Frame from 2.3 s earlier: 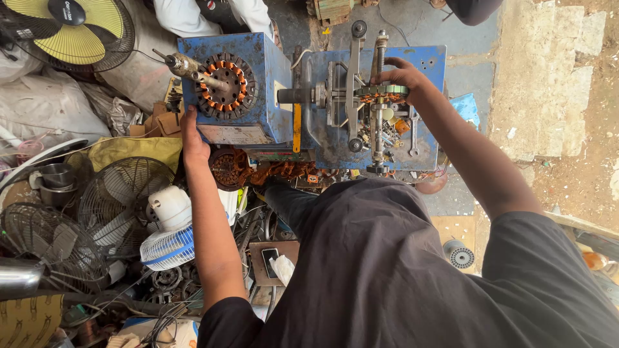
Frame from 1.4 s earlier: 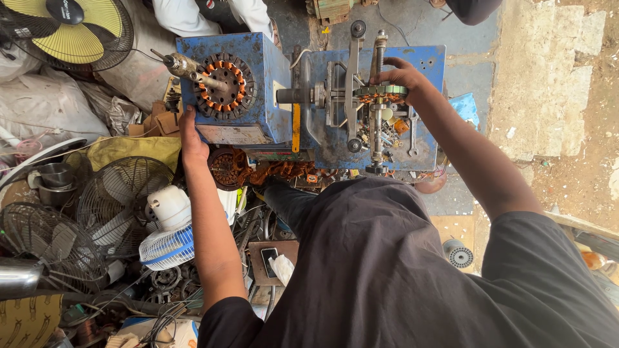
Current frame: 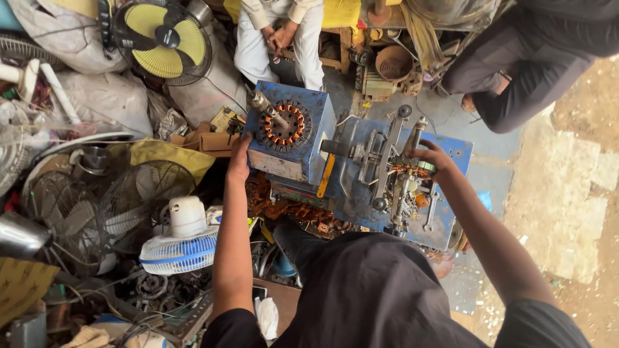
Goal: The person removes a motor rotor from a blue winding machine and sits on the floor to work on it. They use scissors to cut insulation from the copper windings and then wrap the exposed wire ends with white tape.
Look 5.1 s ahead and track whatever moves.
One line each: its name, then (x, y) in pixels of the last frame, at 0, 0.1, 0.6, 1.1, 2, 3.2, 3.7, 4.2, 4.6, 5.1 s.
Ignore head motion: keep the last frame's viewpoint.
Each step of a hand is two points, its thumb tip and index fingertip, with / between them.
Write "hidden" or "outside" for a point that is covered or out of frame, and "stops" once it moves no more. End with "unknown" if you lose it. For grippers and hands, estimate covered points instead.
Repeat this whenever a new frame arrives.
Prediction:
copper-wound motor rotor with green rim and shaft: (410, 169) (411, 169) (412, 168) (403, 168) (402, 162) (398, 165) (401, 167) (422, 171) (434, 178) (421, 160)
left hand: (249, 132)/(256, 132) (250, 134)/(256, 132) (252, 133)/(259, 130) (245, 127)/(251, 125) (240, 131)/(245, 129) (240, 133)/(245, 130) (237, 140)/(231, 136) (448, 172)/(442, 156) (439, 150)/(432, 146) (405, 155)/(409, 150)
right hand: (411, 154)/(414, 141) (411, 156)/(416, 142) (410, 156)/(417, 142) (404, 154)/(408, 142) (400, 151)/(404, 136) (398, 151)/(401, 138) (422, 149)/(432, 142) (409, 169)/(424, 167) (431, 186)/(447, 176) (424, 160)/(437, 147)

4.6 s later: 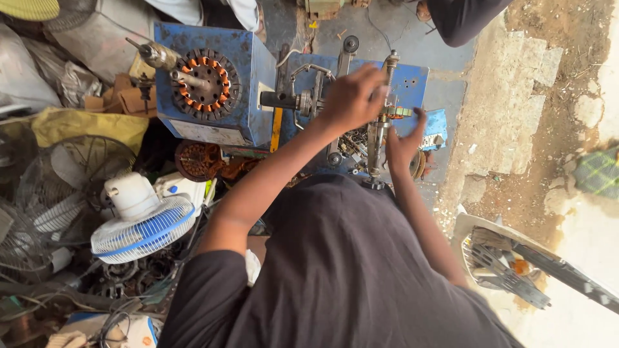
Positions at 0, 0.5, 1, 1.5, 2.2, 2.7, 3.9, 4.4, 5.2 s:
copper-wound motor rotor with green rim and shaft: (395, 113) (379, 92) (378, 81) (371, 81) (375, 80) (376, 80) (396, 79) (398, 85) (386, 107)
left hand: (386, 91)/(378, 86) (351, 98)/(355, 90) (369, 91)/(362, 93) (370, 93)/(366, 92) (352, 97)/(357, 95) (372, 95)/(368, 98) (370, 90)/(372, 92) (399, 72)/(391, 69) (394, 55)/(389, 50)
right hand: (391, 124)/(409, 110) (376, 98)/(391, 81) (378, 84)/(398, 58) (376, 87)/(379, 66) (378, 86)/(383, 68) (377, 88)/(385, 68) (380, 98)/(389, 89) (388, 96)/(387, 98) (398, 65)/(396, 65)

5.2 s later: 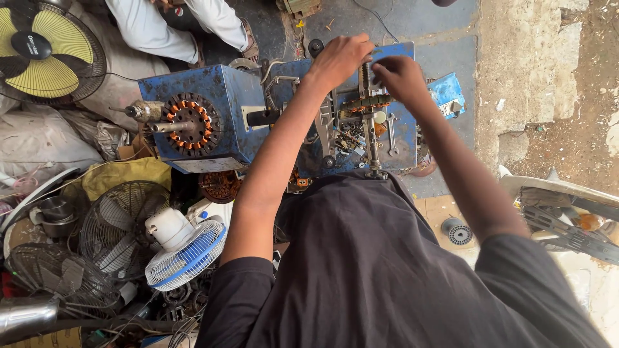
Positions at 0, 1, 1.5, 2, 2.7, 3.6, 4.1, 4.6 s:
left hand: (370, 57)/(364, 52) (356, 43)/(357, 21) (365, 73)/(362, 49) (362, 59)/(356, 61) (376, 94)/(371, 95) stops
right hand: (375, 67)/(374, 66) (363, 52)/(373, 63) (378, 50)/(387, 59) (381, 45)/(375, 48) (381, 41)/(368, 48) (388, 74)/(374, 55) (400, 52)/(373, 61) (393, 69)/(383, 59)

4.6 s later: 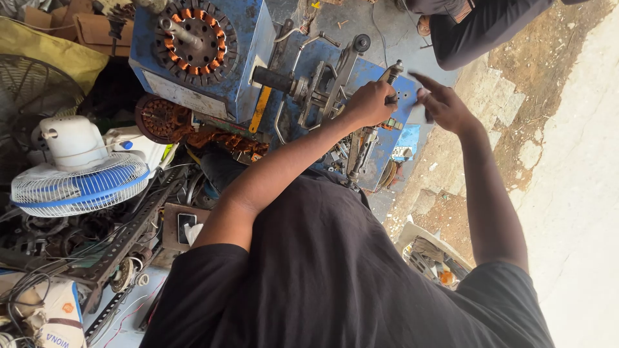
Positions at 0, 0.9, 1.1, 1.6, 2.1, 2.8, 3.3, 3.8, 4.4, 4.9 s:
copper-wound motor rotor with green rim and shaft: (386, 122) (386, 122) (386, 122) (386, 122) (383, 109) (387, 112) (384, 114) (386, 105) (387, 91) (380, 101)
left hand: (395, 109)/(388, 107) (392, 108)/(386, 105) (392, 107)/(387, 104) (390, 102)/(387, 102) (394, 98)/(391, 84) (392, 101)/(388, 91) (388, 105)/(385, 91) (381, 95)/(381, 86) (359, 127)/(364, 112) (339, 135)/(329, 103)
right hand: (423, 88)/(411, 74) (413, 102)/(415, 64) (425, 101)/(427, 52) (406, 93)/(409, 87) (381, 112)/(386, 111) (380, 119)/(378, 124) (379, 121)/(377, 126) (382, 129)/(377, 131) (387, 112)/(378, 122) (393, 125)/(397, 132)

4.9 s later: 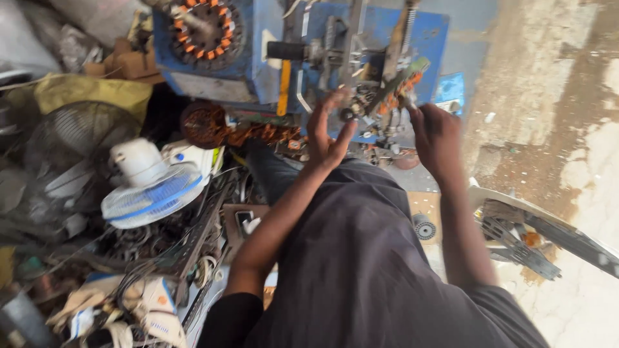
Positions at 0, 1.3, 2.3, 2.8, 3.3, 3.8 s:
copper-wound motor rotor with green rim and shaft: (398, 87) (275, 175) (306, 178) (308, 185) (306, 183) (292, 177)
left hand: (355, 123)/(345, 92) (226, 167)/(264, 146) (273, 158)/(304, 151) (278, 166)/(314, 158) (285, 161)/(319, 161) (290, 158)/(305, 162)
right hand: (413, 110)/(418, 117) (270, 170)/(268, 163) (320, 169)/(322, 166) (319, 179)/(322, 174) (325, 178)/(329, 175) (302, 176)/(296, 165)

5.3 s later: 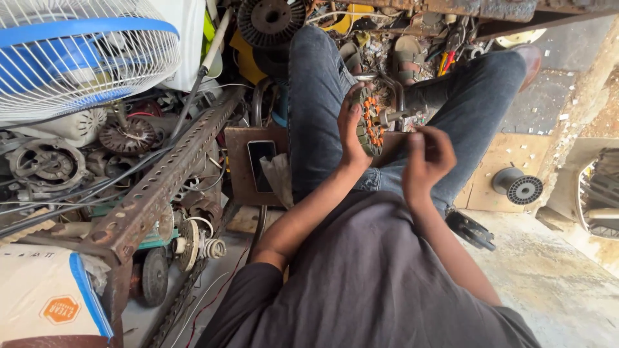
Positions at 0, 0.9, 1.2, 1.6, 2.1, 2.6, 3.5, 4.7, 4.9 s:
copper-wound motor rotor with green rim and shaft: (370, 121) (433, 108) (431, 118) (436, 135) (473, 190) (393, 161) (391, 154) (390, 144) (393, 144)
large grey ribbed plastic spool: (272, 18) (271, 16) (271, 10) (248, 38) (396, 123) (390, 148) (407, 146) stops
left hand: (355, 107)/(364, 84) (266, 29)/(259, 31) (269, 36)/(261, 40) (253, 82)/(245, 85) (344, 135)/(344, 117) (345, 157)/(346, 148) (367, 146)/(365, 118) (381, 158)/(379, 137) (397, 158)/(400, 140)
right hand: (415, 131)/(415, 126) (441, 106)/(442, 109) (442, 115)/(441, 119) (447, 136)/(447, 132) (485, 200)/(484, 188) (384, 160)/(394, 152) (416, 160)/(416, 152) (420, 149)/(425, 145) (433, 145)/(437, 141)

